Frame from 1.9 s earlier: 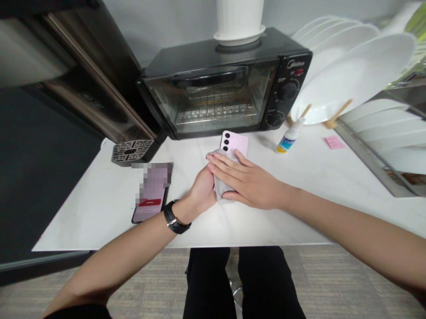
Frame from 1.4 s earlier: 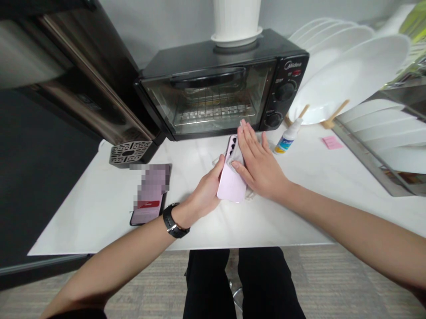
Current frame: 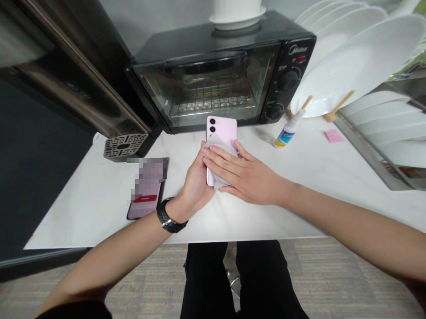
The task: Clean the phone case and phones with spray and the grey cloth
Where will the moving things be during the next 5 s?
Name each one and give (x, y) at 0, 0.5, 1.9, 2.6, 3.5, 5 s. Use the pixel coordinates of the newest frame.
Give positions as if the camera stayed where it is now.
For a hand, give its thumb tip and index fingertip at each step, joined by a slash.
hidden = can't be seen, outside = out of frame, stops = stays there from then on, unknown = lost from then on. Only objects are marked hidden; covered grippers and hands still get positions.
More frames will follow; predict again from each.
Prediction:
pink smartphone: (232, 163) (232, 164) (225, 158) (232, 165) (228, 161) (232, 163)
grey cloth: (222, 161) (241, 154) (222, 167) (232, 156) (225, 165) (228, 159)
right hand: (219, 188)/(202, 160) (230, 157)/(234, 116) (220, 185)/(200, 163) (223, 174)/(221, 135) (219, 189)/(206, 154) (221, 180)/(213, 143)

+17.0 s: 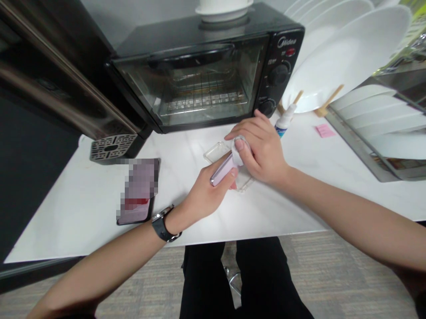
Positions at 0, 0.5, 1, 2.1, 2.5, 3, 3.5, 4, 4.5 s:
pink smartphone: (230, 164) (232, 166) (238, 159) (235, 155) (229, 162) (232, 160) (233, 161) stops
grey cloth: (239, 150) (234, 167) (220, 190) (219, 179) (239, 146) (228, 170) (218, 195) (248, 141) (220, 193)
left hand: (237, 172)/(234, 183) (238, 175)/(232, 183) (231, 186)/(233, 180) (235, 172)/(229, 178) (236, 168)/(231, 183) (235, 175)/(230, 185) unknown
right hand: (234, 148)/(220, 145) (227, 162)/(214, 151) (218, 199)/(197, 178) (216, 186)/(199, 168) (236, 142)/(221, 133) (225, 168)/(209, 153) (215, 197)/(196, 182) (248, 132)/(228, 126) (219, 199)/(198, 183)

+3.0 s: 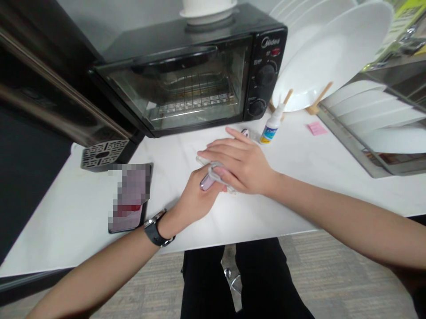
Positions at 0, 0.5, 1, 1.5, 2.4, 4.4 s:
grey cloth: (218, 173) (207, 199) (236, 142) (210, 197) (215, 180) (207, 146)
right hand: (214, 171)/(197, 156) (205, 202)/(185, 187) (235, 134)/(216, 128) (207, 203)/(187, 187) (211, 178)/(198, 165) (200, 140)/(201, 146)

